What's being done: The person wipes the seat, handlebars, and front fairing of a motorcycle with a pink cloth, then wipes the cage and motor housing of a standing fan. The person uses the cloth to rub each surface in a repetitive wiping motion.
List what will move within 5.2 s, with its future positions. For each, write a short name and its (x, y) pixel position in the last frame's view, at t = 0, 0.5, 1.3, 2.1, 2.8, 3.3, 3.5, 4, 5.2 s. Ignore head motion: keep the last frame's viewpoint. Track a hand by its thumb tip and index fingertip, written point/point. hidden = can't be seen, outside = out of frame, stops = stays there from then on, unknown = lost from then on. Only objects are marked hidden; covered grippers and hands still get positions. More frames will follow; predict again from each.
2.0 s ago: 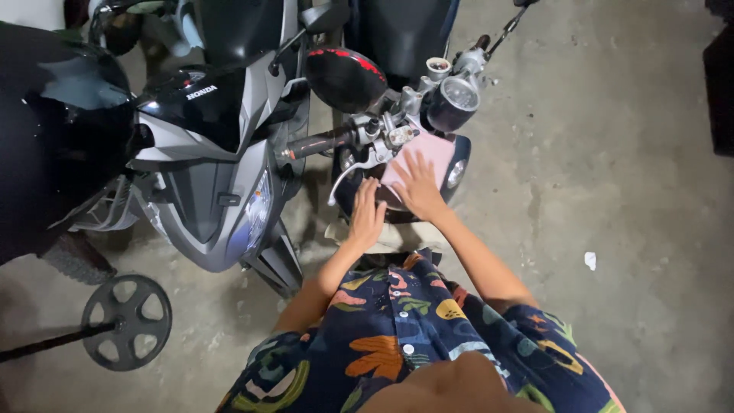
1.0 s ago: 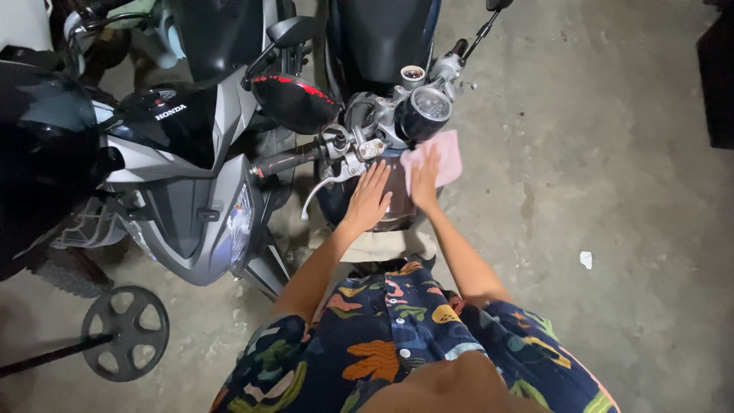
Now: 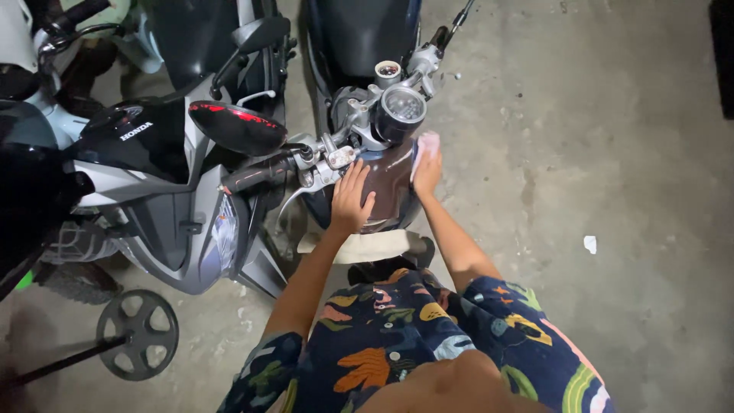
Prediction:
pink cloth: (425, 150) (432, 163) (412, 168) (365, 169) (357, 157) (399, 153) (411, 181) (414, 147) (421, 159)
left hand: (374, 193)/(369, 167) (378, 189)/(373, 165) (343, 190)/(341, 177) (322, 194)/(322, 185) (335, 191)/(335, 182) (359, 194)/(356, 174) (365, 190)/(361, 168) (372, 187)/(359, 165) (393, 173)/(368, 151)
right hand: (427, 147)/(436, 137) (412, 177)/(420, 160) (414, 184)/(411, 177) (364, 199)/(361, 187) (358, 187)/(352, 171) (385, 184)/(383, 160) (402, 181)/(405, 174) (395, 156)/(401, 135) (404, 159)/(415, 158)

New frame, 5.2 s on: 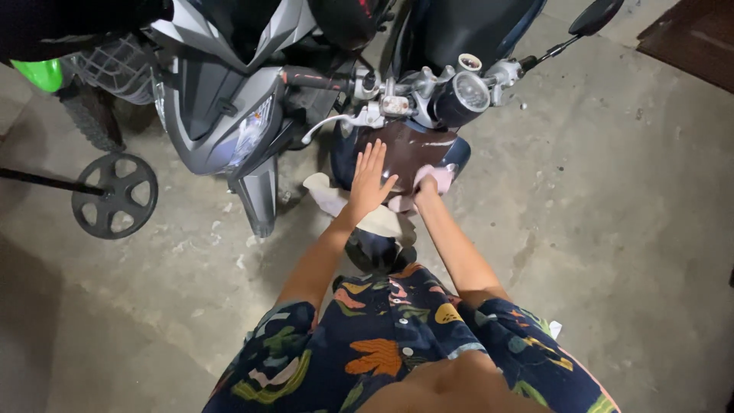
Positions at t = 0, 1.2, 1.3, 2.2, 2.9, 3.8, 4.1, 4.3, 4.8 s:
pink cloth: (430, 182) (421, 106) (417, 110) (451, 146) (424, 141) (360, 162) (304, 154) (294, 125) (312, 80)
left hand: (398, 177)/(385, 144) (386, 187)/(377, 162) (385, 185)/(375, 159) (400, 171)/(388, 144) (398, 175)/(389, 149) (289, 203)/(272, 179) (242, 196)/(222, 176) (239, 194)/(218, 173) (201, 124)/(188, 95)
right hand: (415, 173)/(425, 179) (403, 142)/(393, 119) (394, 139)/(389, 120) (434, 151)/(440, 130) (402, 143)/(406, 124) (370, 136)/(372, 147) (324, 138)/(307, 138) (322, 115)/(306, 112) (305, 83)/(305, 78)

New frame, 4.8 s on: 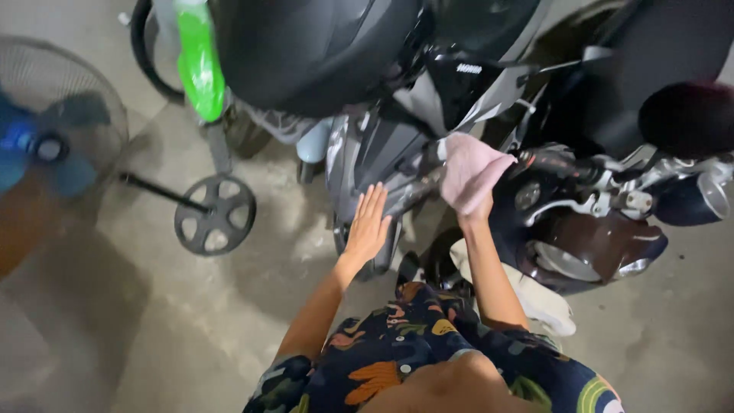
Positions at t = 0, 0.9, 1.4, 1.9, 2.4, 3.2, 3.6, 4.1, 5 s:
pink cloth: (471, 171) (433, 122) (465, 89) (421, 92) (422, 151) (397, 165) (358, 200) (361, 194) (444, 164)
left hand: (390, 216)/(386, 189) (391, 126)/(397, 101) (393, 135)/(398, 104) (365, 167)/(374, 139) (337, 192)/(341, 165) (324, 212)/(331, 188) (322, 214)/(329, 189) (321, 216)/(329, 189) (333, 212)/(346, 186)
right hand: (465, 173)/(462, 167) (407, 130)/(426, 114) (448, 87)/(461, 78) (388, 116)/(396, 91) (396, 173)/(402, 151) (347, 174)/(351, 162) (333, 218)/(331, 198) (332, 208)/(339, 188) (423, 171)/(437, 152)

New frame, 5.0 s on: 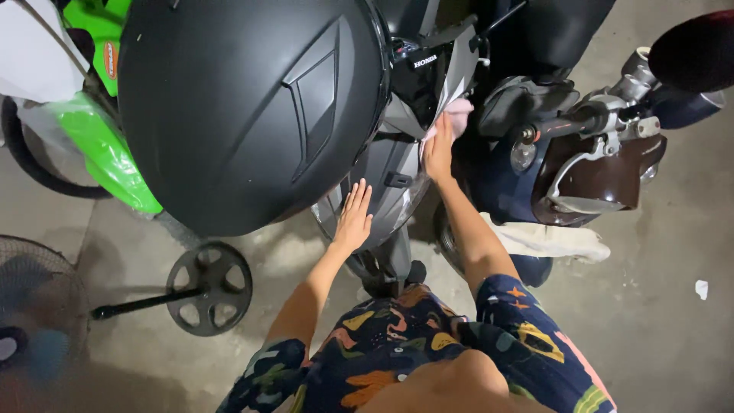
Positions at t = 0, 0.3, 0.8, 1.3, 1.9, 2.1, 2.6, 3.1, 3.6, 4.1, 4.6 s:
pink cloth: (451, 120) (436, 154) (432, 141) (412, 197) (418, 205) (414, 208) (389, 210) (392, 217) (395, 224) (422, 171) (415, 186)
left hand: (370, 216)/(371, 186) (369, 214)/(371, 182) (365, 219)/(365, 187) (362, 231)/(356, 199) (356, 227)/(348, 198) (354, 227)/(347, 197) (355, 223)/(346, 196) (349, 223)/(339, 197) (359, 234)/(356, 203) (366, 236)/(357, 198) (369, 236)/(362, 198)
right hand: (433, 137)/(438, 113) (413, 175)/(423, 152) (413, 160)/(430, 135) (385, 221)/(401, 197) (400, 232)/(389, 216) (401, 221)/(390, 208) (376, 213)/(375, 203) (361, 226)/(353, 208) (382, 234)/(376, 217) (419, 168)/(440, 156) (415, 186)/(422, 177)

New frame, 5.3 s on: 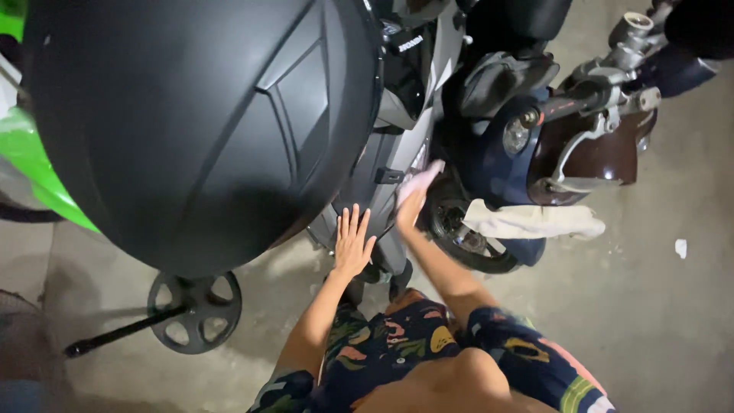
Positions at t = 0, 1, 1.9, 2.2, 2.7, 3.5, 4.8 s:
pink cloth: (420, 181) (393, 222) (372, 205) (364, 199) (401, 216) (433, 169) (456, 214)
left hand: (375, 237)/(369, 210) (363, 227)/(346, 206) (350, 229)/(332, 210) (353, 231)/(335, 210) (362, 236)/(345, 212) (363, 235)/(331, 217) (375, 255)/(357, 235)
right hand: (414, 185)/(424, 175) (406, 215)/(395, 214) (349, 158)/(350, 144) (354, 197)/(350, 186) (399, 231)/(376, 226) (425, 177)/(421, 176) (461, 210)/(455, 211)

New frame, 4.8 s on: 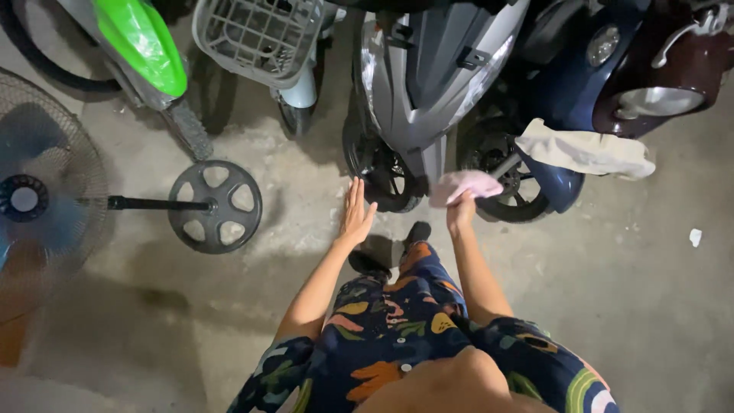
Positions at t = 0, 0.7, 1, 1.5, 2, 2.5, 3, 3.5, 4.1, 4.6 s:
pink cloth: (464, 187) (376, 177) (402, 196) (414, 150) (405, 157) (420, 75) (381, 118) (339, 163) (207, 266) (17, 232)
left hand: (376, 203)/(363, 178) (371, 211)/(356, 192) (367, 215)/(353, 197) (392, 195)/(380, 177) (399, 177)/(388, 157) (388, 123)/(372, 103) (385, 149)/(368, 137) (326, 182)/(308, 181) (188, 283)/(173, 282) (96, 257)/(63, 255)
right hand: (470, 184)/(464, 184) (375, 177)/(366, 170) (400, 196)/(397, 195) (410, 164)/(411, 154) (391, 153)/(394, 150) (409, 98)/(409, 80) (419, 136)/(411, 135) (335, 154)/(330, 155) (187, 239)/(181, 252) outside

